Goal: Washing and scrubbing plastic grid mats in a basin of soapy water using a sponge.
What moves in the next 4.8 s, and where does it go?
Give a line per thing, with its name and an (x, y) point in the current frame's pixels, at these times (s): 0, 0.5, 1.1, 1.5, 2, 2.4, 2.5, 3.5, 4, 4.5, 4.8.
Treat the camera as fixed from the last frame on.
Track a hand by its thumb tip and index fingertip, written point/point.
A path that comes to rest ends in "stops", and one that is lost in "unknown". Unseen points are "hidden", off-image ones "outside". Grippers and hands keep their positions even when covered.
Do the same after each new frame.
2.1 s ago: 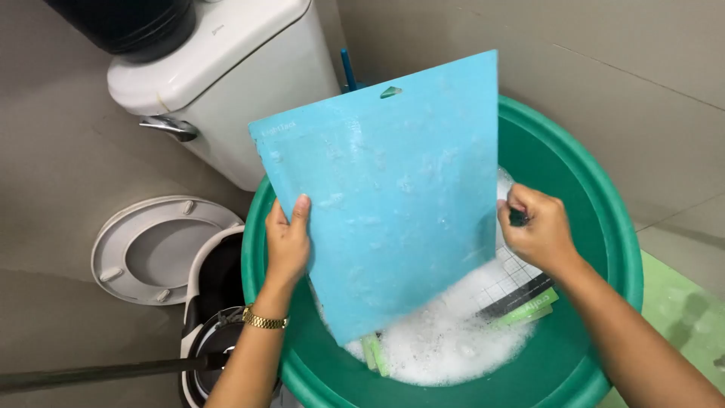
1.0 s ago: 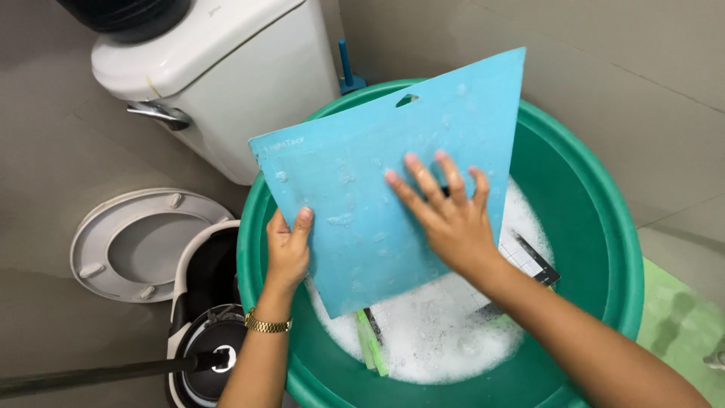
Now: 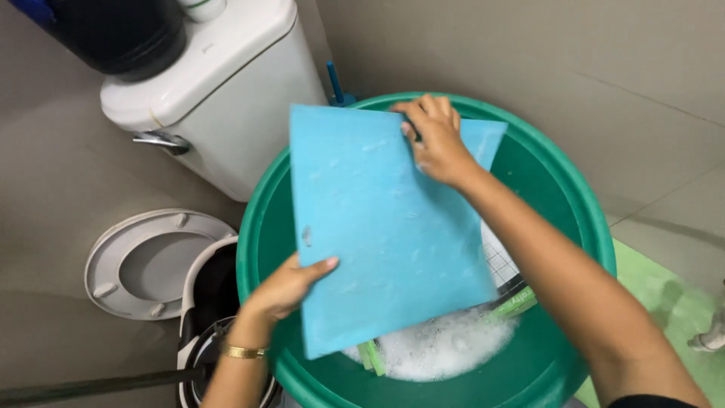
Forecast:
light blue plastic mat: (387, 221) (389, 244) (389, 245) (391, 255) (389, 251) (384, 243) (381, 250) (388, 247) stops
dark green scouring sponge: (415, 133) (404, 247) (374, 273) (375, 262) (371, 271) (389, 234) (395, 223) (389, 239) (390, 251) stops
left hand: (343, 257)/(341, 240) (349, 268)/(365, 259) (336, 273)/(357, 268) (334, 272)/(354, 266) (332, 271)/(347, 263) (333, 271)/(347, 260) (335, 272)/(345, 260) (352, 272)/(354, 265) (351, 271)/(353, 263) (348, 268)/(346, 263) (349, 265)/(347, 260)
right hand: (402, 126)/(394, 111) (399, 252)/(393, 243) (379, 272)/(372, 268) (376, 264)/(376, 246) (367, 258)/(391, 265) (387, 250)/(376, 242) (398, 229)/(390, 220) (379, 242)/(378, 243) (379, 260)/(375, 250) (377, 266)/(378, 258) (383, 262)/(382, 257)

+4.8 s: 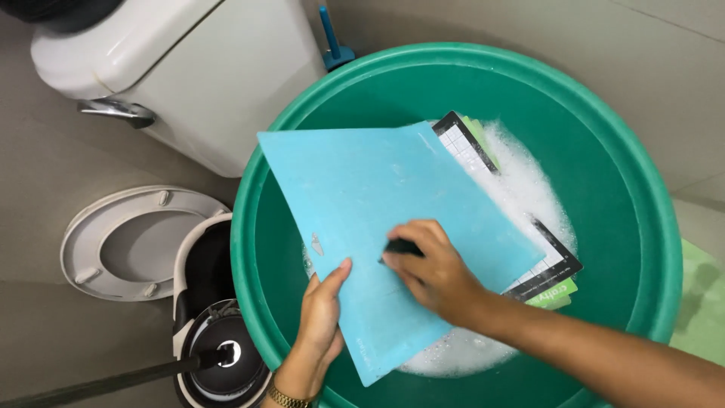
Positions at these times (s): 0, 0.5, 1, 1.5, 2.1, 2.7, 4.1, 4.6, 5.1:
light blue plastic mat: (394, 236) (397, 236) (403, 244) (419, 234) (450, 229) (446, 235) (450, 244) (441, 245) (416, 236)
dark green scouring sponge: (400, 247) (395, 216) (494, 160) hidden hidden hidden hidden hidden hidden
left hand: (347, 263)/(345, 253) (353, 261)/(351, 251) (352, 270)/(290, 231) (354, 272)/(329, 257) (363, 268)/(353, 261) (361, 256)/(344, 234) (358, 258)/(359, 243) (353, 201)/(351, 196) (327, 194)/(329, 181)
right hand: (389, 262)/(387, 257) (381, 230)/(380, 225) (486, 165)/(486, 153) (435, 195)/(444, 174) (399, 210)/(395, 193) (389, 242)/(380, 212) (386, 191)/(383, 172) (343, 190)/(325, 173) (334, 220)/(329, 193)

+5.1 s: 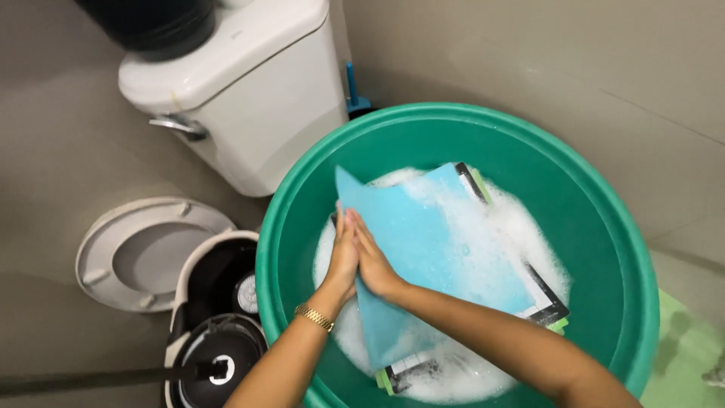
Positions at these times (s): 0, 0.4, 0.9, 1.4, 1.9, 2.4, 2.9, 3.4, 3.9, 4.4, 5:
dark green scouring sponge: hidden (355, 242) (362, 236) (382, 228) (389, 217) (382, 207) (376, 234) (379, 216) (382, 198) (378, 215) (369, 203)
left hand: (352, 210)/(350, 202) (350, 221)/(343, 208) (354, 227)/(352, 212) (367, 224)/(360, 220) (363, 225)/(370, 208) (382, 243)/(383, 213) (374, 240)/(367, 196) (369, 238)/(354, 193) (377, 242)/(365, 196) (373, 240)/(358, 191) (370, 239)/(353, 190)
right hand: (351, 237)/(348, 214) (358, 249)/(348, 231) (365, 248)/(354, 233) (380, 233)/(373, 216) (382, 218)/(378, 208) (379, 203)/(370, 197) (378, 228)/(366, 227) (374, 221)/(368, 224) (385, 195)/(375, 192) (384, 214)/(372, 211) (376, 200)/(363, 197)

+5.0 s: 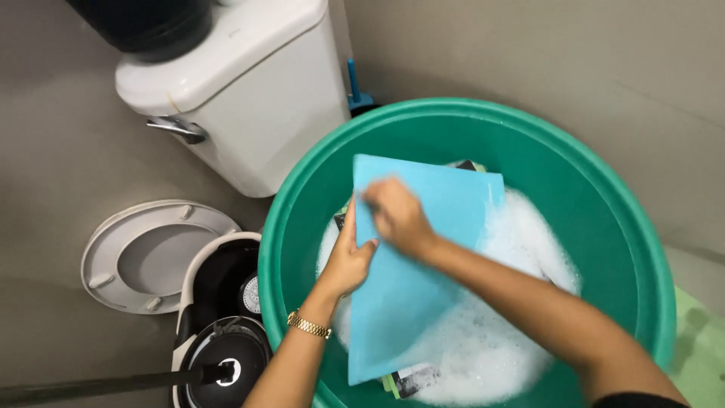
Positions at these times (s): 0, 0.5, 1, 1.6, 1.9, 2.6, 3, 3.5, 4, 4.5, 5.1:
light blue plastic mat: (428, 263) (428, 265) (428, 266) (417, 267) (438, 272) (460, 275) (462, 282) (467, 287) (467, 285) (456, 281) (395, 233)
dark green scouring sponge: (369, 205) (368, 248) (387, 205) hidden hidden hidden hidden hidden hidden hidden hidden
left hand: (371, 241)/(353, 192) (368, 246)/(353, 189) (376, 243)/(361, 191) (334, 226)/(324, 213) (353, 260)/(344, 240) (374, 277)/(357, 259) (375, 277)/(356, 264) (378, 278)/(362, 263) (380, 269)/(365, 252) (385, 260)/(372, 249) (314, 253)/(320, 266)
right hand: (376, 202)/(362, 199) (371, 240)/(356, 240) (392, 198)/(379, 199) (468, 222)/(465, 199) (382, 269)/(373, 242) (426, 217)/(426, 203) (422, 234)/(419, 221) (447, 234)/(439, 216) (474, 222)/(467, 206) (405, 262)/(389, 239) (477, 180)/(477, 179)

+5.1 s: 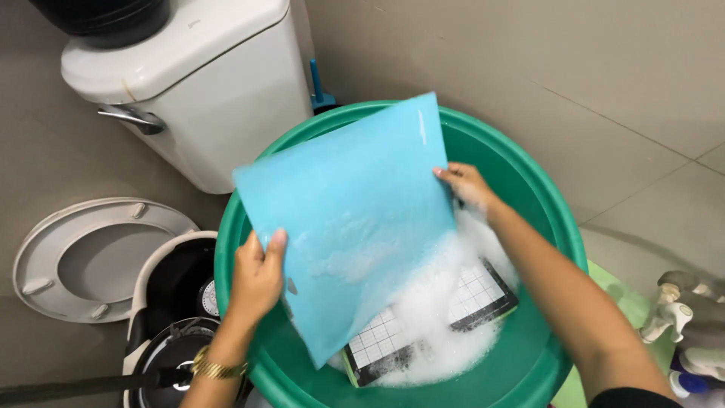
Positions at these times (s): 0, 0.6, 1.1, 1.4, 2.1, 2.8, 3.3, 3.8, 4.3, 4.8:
light blue plastic mat: (357, 221) (371, 228) (401, 263) (416, 278) (407, 271) (412, 251) (417, 247) (413, 251) (415, 245) (414, 242)
left hand: (278, 238)/(284, 251) (317, 255)/(325, 239) (342, 283)/(320, 263) (350, 292)/(331, 270) (334, 270)/(319, 261) (352, 256)/(331, 242) (344, 323)/(352, 279) (376, 345)/(364, 305) (391, 374)/(377, 299) (390, 370)/(377, 291)
right hand: (432, 173)/(432, 172) (399, 134)/(397, 114) (340, 273)/(330, 253) (404, 195)/(412, 176) (366, 259)/(357, 237) (381, 197)/(383, 180) (388, 193)/(388, 177) (357, 269)/(347, 263) (348, 252)/(348, 258) (353, 219)/(343, 213)

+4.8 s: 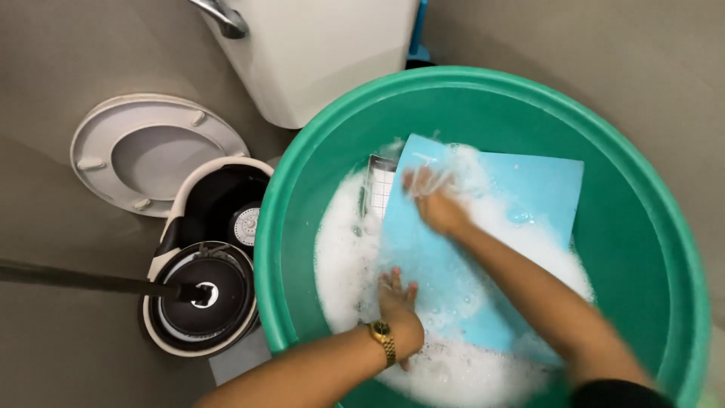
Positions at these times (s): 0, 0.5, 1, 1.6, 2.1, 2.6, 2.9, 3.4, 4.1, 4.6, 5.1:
light blue plastic mat: (478, 249) (480, 252) (475, 253) (469, 252) (481, 264) (461, 196) (462, 168) (446, 145) (390, 112) (404, 182) (426, 232)
dark green scouring sponge: hidden hidden (447, 205) (538, 240) (556, 241) (553, 243) (548, 250) hidden hidden (520, 237) (520, 237)
left hand: (407, 376)/(415, 284) (408, 380)/(422, 295) (425, 377)/(431, 297) (406, 210)/(382, 186) (423, 211)/(421, 193) (399, 137)/(407, 106) (376, 116)/(386, 88) (344, 124)/(346, 97) (271, 138)/(264, 116) (323, 162)/(321, 142) (353, 198)/(354, 180)
right hand: (415, 199)/(405, 189) (444, 192)/(435, 187) (450, 214)/(443, 210) (542, 236)/(525, 236) (558, 231)/(540, 230) (552, 233)/(534, 234) (549, 239)/(536, 239) (518, 213)/(539, 165) (499, 238)/(479, 219) (427, 292)/(420, 229) (412, 193)/(427, 169)

